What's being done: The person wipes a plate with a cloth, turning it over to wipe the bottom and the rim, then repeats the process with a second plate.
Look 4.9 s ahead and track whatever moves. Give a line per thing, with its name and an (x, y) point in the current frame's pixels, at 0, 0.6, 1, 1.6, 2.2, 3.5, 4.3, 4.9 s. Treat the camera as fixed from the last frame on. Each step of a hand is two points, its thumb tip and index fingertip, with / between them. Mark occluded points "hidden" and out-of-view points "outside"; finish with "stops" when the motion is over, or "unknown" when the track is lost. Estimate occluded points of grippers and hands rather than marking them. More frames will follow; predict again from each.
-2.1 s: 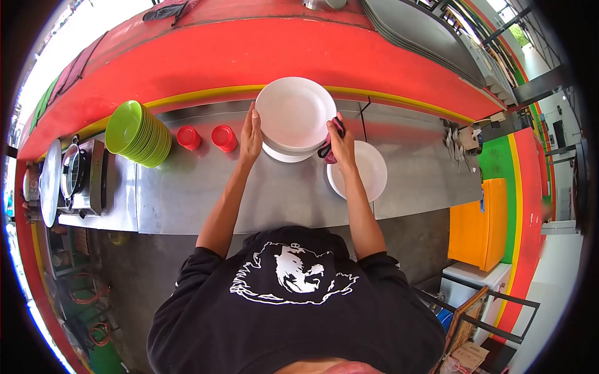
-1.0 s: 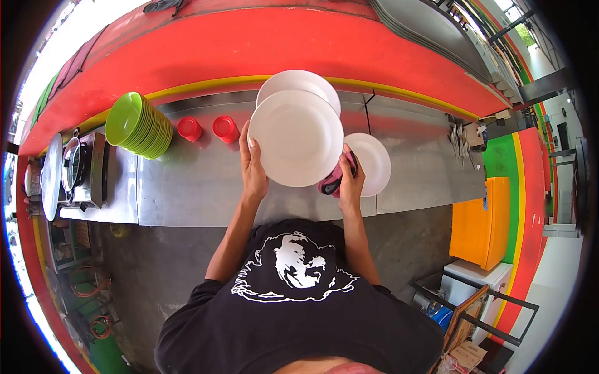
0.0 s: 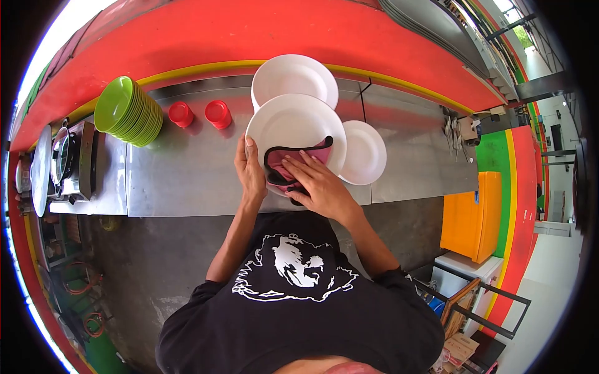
white plate: (296, 142) (287, 143) (299, 152) (309, 165) (310, 192) (316, 171) (311, 188) (303, 140)
pink cloth with black trim: (295, 167) (295, 171) (315, 143) (328, 150) (325, 186) (335, 173) (344, 183) (320, 172)
left hand: (247, 137)/(256, 127) (245, 141)/(251, 131) (255, 145)/(262, 134) (267, 151)/(273, 141) (282, 167)/(289, 155) (282, 152)/(286, 137) (292, 168)/(292, 164) (248, 145)/(260, 141)
right hand: (291, 196)/(285, 160) (289, 195)/(282, 163) (301, 167)/(302, 132) (324, 175)/(316, 156) (323, 161)/(344, 130) (341, 157)/(345, 153) (340, 170)/(350, 156) (329, 156)/(329, 155)

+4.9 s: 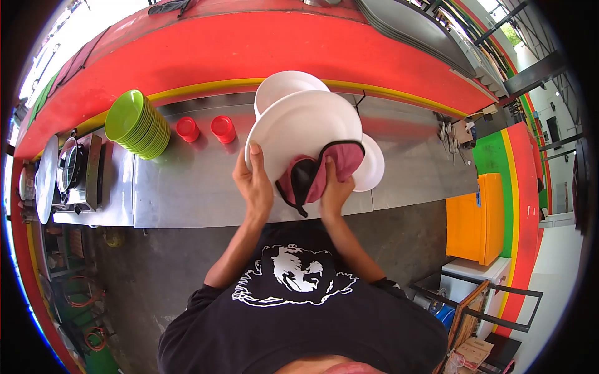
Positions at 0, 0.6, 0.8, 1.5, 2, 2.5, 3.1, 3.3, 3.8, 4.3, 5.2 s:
white plate: (303, 142) (305, 170) (301, 184) (320, 151) (336, 188) (333, 167) (317, 175) (349, 188) (363, 207) (366, 185) (363, 204)
pink cloth with black trim: (320, 173) (334, 178) (332, 183) (333, 180) (362, 183) (351, 183) (384, 178) (403, 169) (411, 165) (404, 165) (380, 194)
left hand: (254, 145)/(265, 144) (282, 150)/(284, 146) (293, 163)/(294, 159) (286, 147)/(287, 146) (330, 167)/(327, 165) (303, 185)/(303, 180) (282, 188)/(280, 181) (320, 187)/(314, 181) (345, 198)/(338, 193) (339, 197)/(334, 207) (335, 190)/(329, 208)
right hand: (327, 157)/(328, 157) (334, 166)/(339, 162) (331, 171)/(336, 160) (341, 165)/(339, 165) (361, 169)/(365, 161) (354, 168)/(350, 169) (396, 168)/(386, 162) (405, 175)/(397, 160) (425, 185)/(406, 164) (402, 155)/(388, 161) (382, 206)/(384, 168)

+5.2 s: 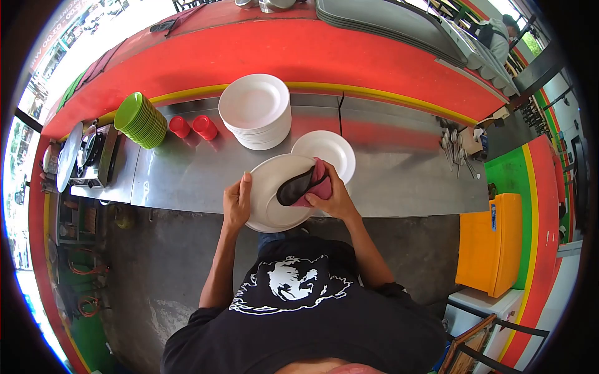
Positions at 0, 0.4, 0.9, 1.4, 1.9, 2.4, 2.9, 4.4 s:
white plate: (283, 193) (285, 207) (282, 184) (280, 203) (275, 192) (274, 186) (272, 216) (275, 203)
pink cloth with black trim: (307, 185) (295, 196) (321, 184) (303, 194) (301, 187) (312, 184) (285, 209) (293, 195)
left hand: (246, 173)/(249, 193) (275, 181)/(270, 196) (226, 178)/(246, 191) (255, 175)/(256, 190) (234, 168)/(244, 184) (227, 167)/(240, 181) (269, 187)/(255, 197) (265, 177)/(256, 191)
right hand: (306, 197)/(317, 158) (292, 204)/(301, 171) (319, 189)/(323, 180) (302, 202)/(307, 182) (299, 197)/(307, 168) (312, 186)/(311, 180) (286, 213)/(291, 193) (293, 202)/(296, 177)

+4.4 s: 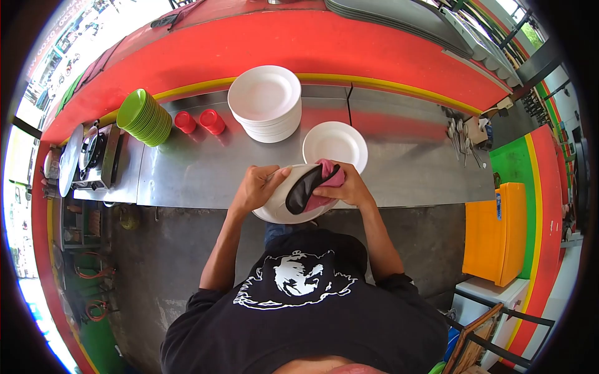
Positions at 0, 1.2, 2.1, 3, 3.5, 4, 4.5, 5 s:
white plate: (296, 194) (307, 208) (309, 177) (338, 189) (336, 174) (328, 163) (330, 149) (331, 145)
pink cloth with black trim: (314, 186) (312, 171) (321, 159) (368, 201) (373, 197) (357, 191) (350, 182) (349, 183)
left hand: (285, 168)/(276, 184) (288, 175)/(289, 190) (264, 167)/(280, 169) (274, 175)/(285, 186) (303, 163)/(302, 143) (299, 155)/(298, 142) (306, 143)/(305, 129) (307, 140)/(306, 128)
right hand: (315, 193)/(316, 168) (309, 173)/(313, 163) (309, 164)/(319, 132) (386, 178)/(363, 170) (373, 183)/(375, 176) (363, 175)/(367, 176) (359, 169)/(363, 171) (361, 169)/(363, 175)

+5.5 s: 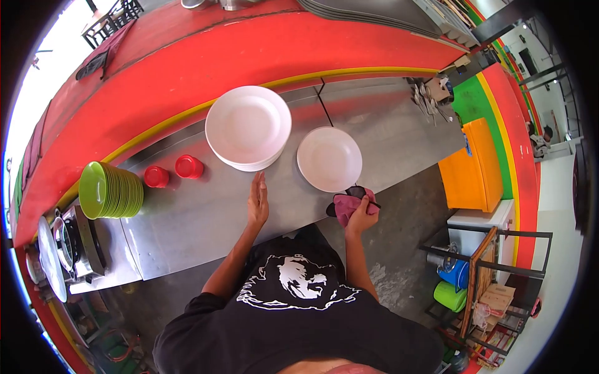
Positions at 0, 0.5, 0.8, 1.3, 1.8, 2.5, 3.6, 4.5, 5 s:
white plate: (248, 124) (248, 124) (248, 124) (248, 124) (252, 127) (258, 166) (290, 163) (296, 201) (312, 211)
pink cloth with black trim: (351, 205) (305, 168) (292, 150) (290, 140) (294, 144) (304, 159) (282, 178) (313, 183) (316, 181)
left hand: (263, 184)/(258, 172) (218, 176)/(212, 163) unknown
right hand: (367, 195)/(368, 194) (316, 166)/(318, 155) (296, 143)/(299, 132) (285, 127)/(287, 115) (296, 129)/(297, 120) (311, 161)/(304, 146) (268, 209)/(262, 171) (304, 220)/(301, 184) (297, 215)/(298, 177)

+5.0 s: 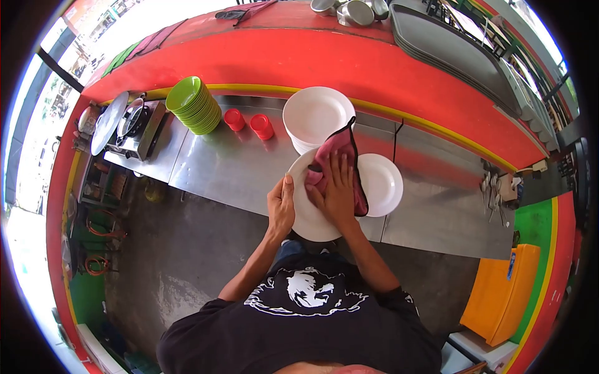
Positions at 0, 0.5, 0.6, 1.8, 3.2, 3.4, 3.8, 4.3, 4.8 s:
white plate: (323, 194) (290, 194) (284, 189) (277, 166) (264, 178) (270, 165) (268, 189) (271, 162) (274, 171)
pink cloth with black trim: (339, 168) (307, 164) (308, 161) (295, 190) (303, 186) (299, 190) (308, 196) (282, 196) (277, 196)
left hand: (288, 175)/(300, 184) (262, 162)/(271, 173) (252, 159)/(258, 174) (225, 175)/(241, 177) (227, 157)/(235, 165) (222, 162)/(232, 174) (249, 156)/(259, 158) (241, 146)/(252, 151) (238, 146)/(255, 151)
right hand: (308, 187)/(326, 155) (281, 169)/(286, 138) (291, 166)/(302, 136) (294, 175)/(309, 177) (291, 174)/(311, 167) (292, 175)/(308, 174) (296, 191)/(318, 181) (263, 212)/(281, 188) (275, 208)/(276, 196)

